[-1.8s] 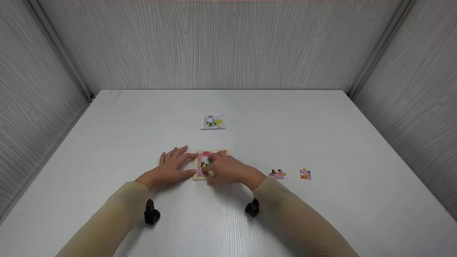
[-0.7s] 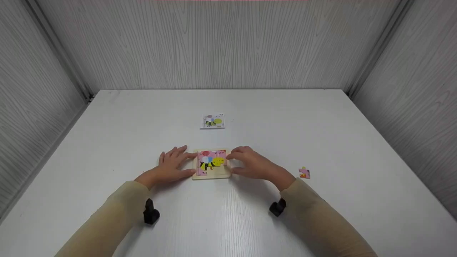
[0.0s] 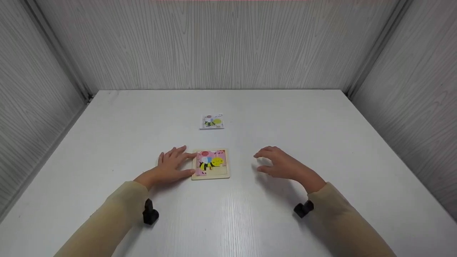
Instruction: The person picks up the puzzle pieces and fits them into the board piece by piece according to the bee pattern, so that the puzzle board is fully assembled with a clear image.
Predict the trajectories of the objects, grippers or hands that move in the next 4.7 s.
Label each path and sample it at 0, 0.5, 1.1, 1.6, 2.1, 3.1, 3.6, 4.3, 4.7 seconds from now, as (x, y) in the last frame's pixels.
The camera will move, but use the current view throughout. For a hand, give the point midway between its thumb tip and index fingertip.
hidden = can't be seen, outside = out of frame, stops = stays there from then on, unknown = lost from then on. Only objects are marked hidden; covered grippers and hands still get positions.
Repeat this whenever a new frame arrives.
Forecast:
pink puzzle piece with black and yellow bee markings: hidden (275, 173) (276, 173) (273, 172) (263, 168) (234, 166) (221, 168) (212, 171) (211, 172)
right hand: (254, 160) (269, 163) (275, 171) (273, 170) (264, 166) (236, 164) (222, 165) (212, 166) (211, 167)

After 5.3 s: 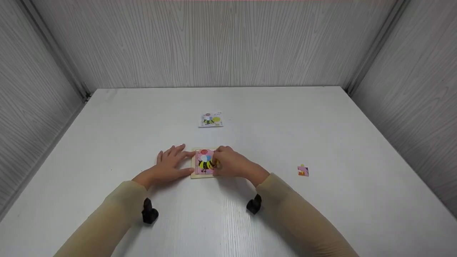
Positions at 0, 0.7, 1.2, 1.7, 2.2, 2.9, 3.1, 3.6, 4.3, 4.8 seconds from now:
right hand: (210, 166) (207, 167) (206, 167) (205, 167) (205, 166) (206, 171) (208, 167) (228, 162) (260, 161) (282, 157)

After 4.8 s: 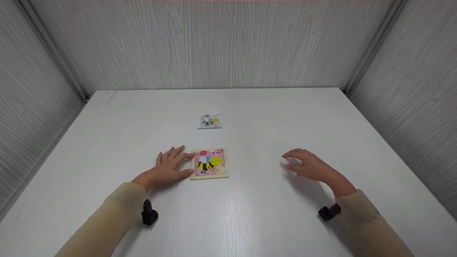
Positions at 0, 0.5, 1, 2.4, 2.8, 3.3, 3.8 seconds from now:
pink corner puzzle piece with orange patch: (302, 172) (302, 172) (302, 171) (271, 165) (260, 165) (246, 167) (233, 168)
right hand: (281, 158) (297, 164) (303, 169) (272, 163) (261, 163) (247, 166) (234, 167)

